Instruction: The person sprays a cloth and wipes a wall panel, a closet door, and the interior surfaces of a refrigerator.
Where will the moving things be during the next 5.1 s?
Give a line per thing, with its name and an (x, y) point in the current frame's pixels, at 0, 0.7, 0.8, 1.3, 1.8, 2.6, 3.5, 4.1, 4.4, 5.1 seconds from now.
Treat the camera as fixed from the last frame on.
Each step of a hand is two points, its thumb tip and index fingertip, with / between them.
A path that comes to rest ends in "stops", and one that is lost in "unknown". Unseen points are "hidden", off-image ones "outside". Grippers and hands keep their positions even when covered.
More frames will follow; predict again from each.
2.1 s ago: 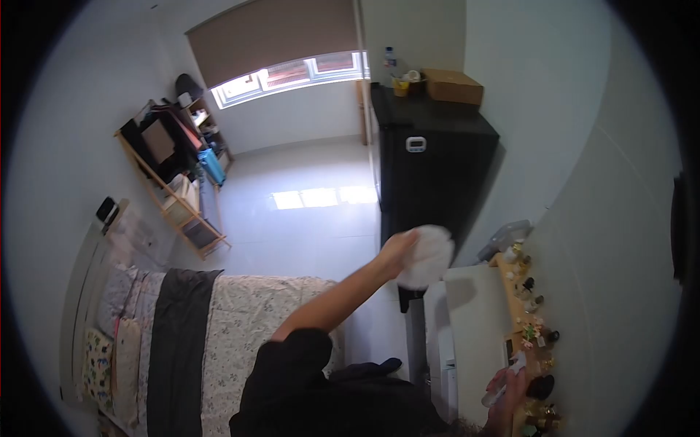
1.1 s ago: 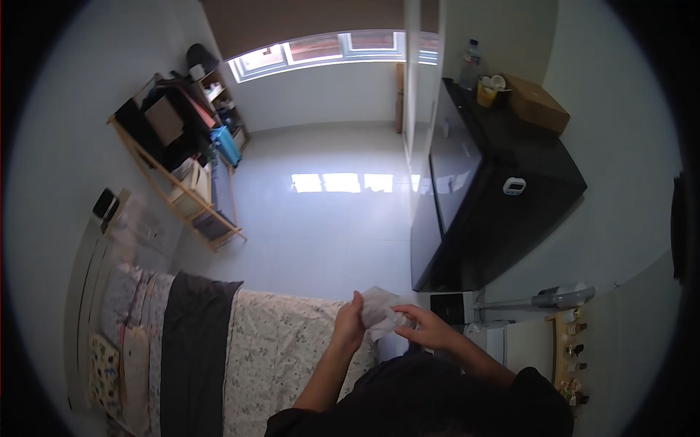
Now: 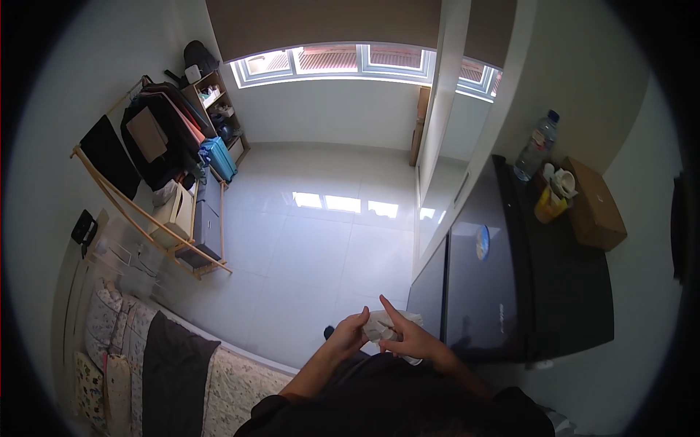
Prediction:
white wiping cloth: (378, 324) (256, 214) (260, 204) (299, 129) (333, 103) (398, 89) (431, 71) (467, 41) (467, 52) (473, 33)
small translucent spray bottle: (405, 347) (272, 239) (277, 225) (317, 127) (354, 102) (446, 70) (448, 47) (437, 72) (436, 73) (440, 80)
left hand: (362, 305)/(385, 320) (232, 215)/(253, 204) (238, 206)/(258, 195) (286, 122)/(302, 124) (326, 96)/(335, 101) (394, 81)/(400, 87) (433, 65)/(437, 71) (465, 48)/(471, 39) (459, 60)/(469, 51) (464, 46)/(472, 34)
right hand: (381, 344)/(382, 299) (268, 244)/(253, 240) (273, 227)/(259, 225) (309, 128)/(308, 130) (349, 100)/(350, 102) (447, 66)/(450, 69) (450, 45)/(452, 47) (444, 69)/(446, 72) (443, 70)/(445, 73) (446, 77)/(449, 80)

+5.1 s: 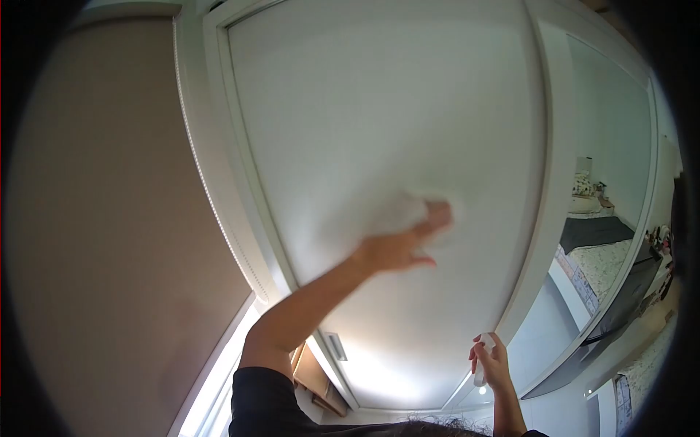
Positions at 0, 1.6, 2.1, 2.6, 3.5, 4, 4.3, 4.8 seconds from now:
white wiping cloth: (421, 213) (445, 248) (393, 281) (347, 307) (429, 310) (357, 257) (331, 294) (425, 217)
small translucent spray bottle: (483, 358) (468, 373) (464, 371) (454, 369) (492, 373) stops
left hand: (432, 263)/(449, 218) (464, 289)/(482, 244) (390, 140)/(351, 90) (391, 315)/(363, 298) (456, 323)/(463, 298) (401, 271)/(372, 242) (363, 296)/(350, 279) (473, 228)/(476, 202)
right hand: (477, 345)/(476, 341) (462, 364)/(463, 358) (457, 362)/(455, 355) (443, 361)/(441, 354) (489, 356)/(488, 350) (480, 358)/(475, 351) (483, 361)/(480, 356) (485, 362)/(485, 357)

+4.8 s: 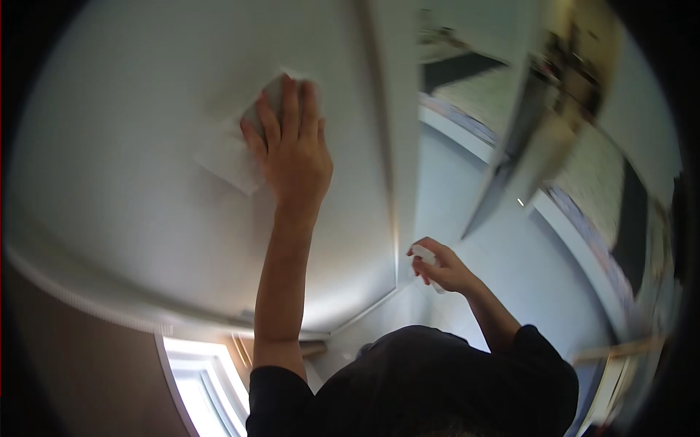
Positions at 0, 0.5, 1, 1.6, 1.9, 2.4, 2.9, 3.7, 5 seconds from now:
white wiping cloth: (246, 142) (342, 225) (278, 196) (189, 214) (295, 273) (388, 318) (467, 278) (517, 198) (549, 139)
small translucent spray bottle: (428, 265) (433, 299) (444, 336) (471, 363) (502, 398) (516, 418) (618, 369) (597, 188) (568, 127)
left hand: (318, 121)/(309, 86) (363, 234)/(371, 217) (312, 199)/(309, 171) (216, 205)/(201, 186) (307, 278)/(303, 262) (409, 302)/(402, 300) (480, 275)/(476, 275) (520, 184)/(519, 191) (542, 131)/(544, 136)
right hand: (417, 258)/(414, 251) (423, 292)/(427, 289) (434, 331)/(439, 325) (468, 353)/(469, 344) (502, 390)/(504, 381) (513, 418)/(515, 414) (618, 352)/(626, 348) (597, 190)/(594, 182) (565, 124)/(560, 122)

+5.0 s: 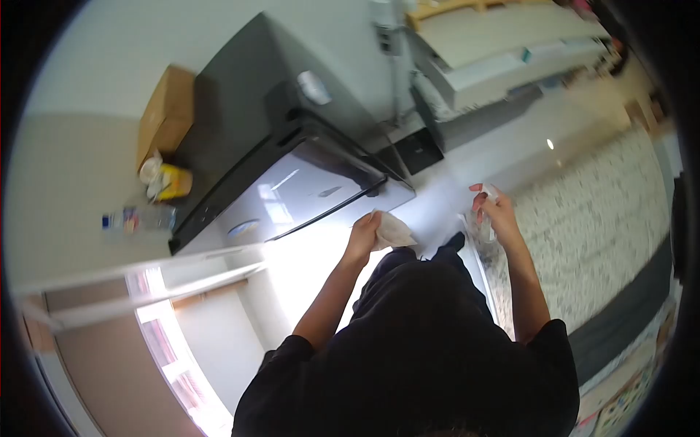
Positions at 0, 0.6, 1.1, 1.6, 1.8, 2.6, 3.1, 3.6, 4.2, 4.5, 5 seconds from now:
white wiping cloth: (393, 231) (314, 268) (285, 283) (293, 307) (306, 316) (267, 221) (361, 296) (322, 225) (406, 327) (356, 247) (399, 317)
small translucent spray bottle: (487, 212) (208, 275) (195, 282) (276, 380) (324, 417) (440, 433) (451, 421) (378, 355) (406, 414) (424, 427) (441, 413)
black freezer door: (279, 191) (279, 191) (270, 204) (313, 262) (347, 280) (426, 268) (435, 255) stops
left hand: (379, 214)/(389, 218) (288, 258)/(300, 254) (269, 277)/(283, 274) (282, 304)/(294, 295) (287, 313)/(305, 303) (274, 239)/(293, 225) (377, 332)/(384, 324) (335, 259)/(345, 246) (395, 365)/(412, 377) (368, 276)/(382, 284) (394, 341)/(415, 361)
right hand: (481, 203)/(472, 190) (220, 281)/(193, 260) (200, 286)/(184, 264) (280, 377)/(252, 355) (319, 414)/(312, 391) (441, 427)/(465, 424) (467, 430)/(485, 424) (371, 346)/(384, 349) (419, 412)/(436, 424) (439, 421)/outside (445, 412)/(491, 420)

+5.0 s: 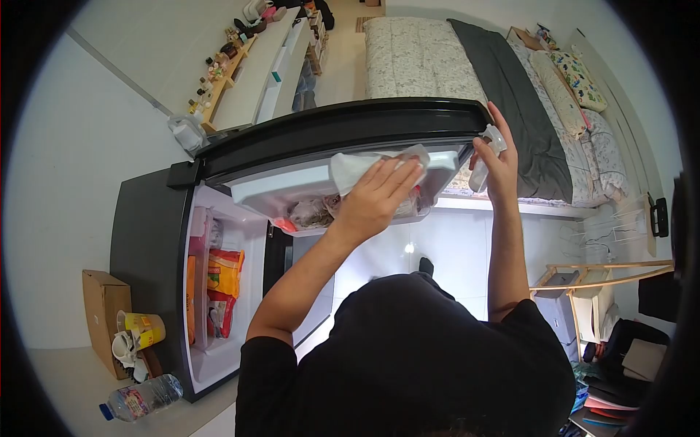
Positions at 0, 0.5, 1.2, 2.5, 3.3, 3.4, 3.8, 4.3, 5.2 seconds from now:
white wiping cloth: (366, 168) (270, 179) (395, 157) (415, 200) (290, 191) (275, 187) (240, 198) (261, 214) (243, 201)
small translucent spray bottle: (486, 157) (487, 155) (492, 153) (500, 149) (483, 161) stops
left hand: (398, 192)/(414, 164) (296, 188)/(299, 176) (424, 166)/(432, 155) (430, 217)/(422, 208) (311, 197)/(311, 174) (290, 200)/(286, 176) (268, 199)/(254, 185) (255, 212)/(248, 205) (236, 203)/(228, 194)
right hand: (474, 141)/(488, 106) (479, 135)/(488, 104) (482, 137)/(486, 101) (500, 141)/(482, 103) (491, 129)/(475, 100) (490, 130)/(477, 102) (489, 129)/(483, 102) (493, 129)/(490, 124) (496, 130)/(491, 129)

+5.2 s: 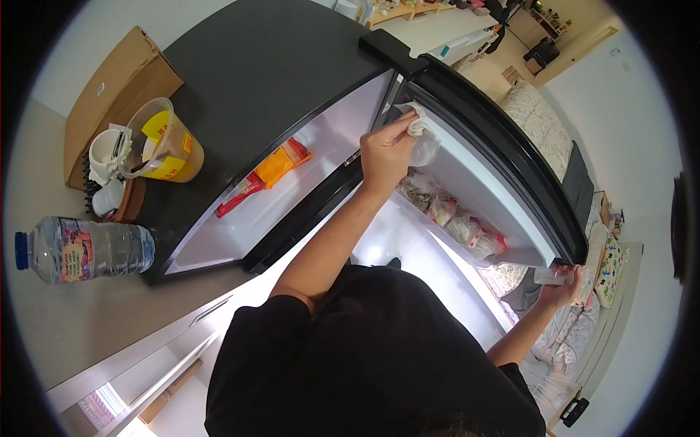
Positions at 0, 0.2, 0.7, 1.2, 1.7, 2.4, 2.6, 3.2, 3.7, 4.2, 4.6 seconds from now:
white wiping cloth: (420, 135) (393, 146) (375, 180) (372, 183) (381, 203) (371, 186) (369, 179) (381, 195) (400, 210) (450, 249) (395, 197)
black freezer door: (487, 169) (488, 170) (486, 170) (484, 171) (486, 170) (483, 174) (484, 175) (489, 188) (507, 221) stops
left hand: (412, 129)/(412, 114) (387, 143)/(388, 143) (378, 163)/(387, 166) (370, 168)/(381, 170) (380, 181)/(393, 179) (362, 172)/(377, 170) (373, 173)/(383, 169) (393, 190)/(397, 178) (410, 211)/(408, 199) (464, 258)/(447, 241) (409, 200)/(393, 187)
right hand: (578, 270)/(575, 266) (579, 270)/(577, 267) (578, 269)/(577, 265) (577, 269)/(576, 266) (578, 269)/(576, 266) (576, 272)/(577, 264) (576, 273)/(577, 268) (576, 273)/(576, 268) (574, 276)/(580, 250) stops

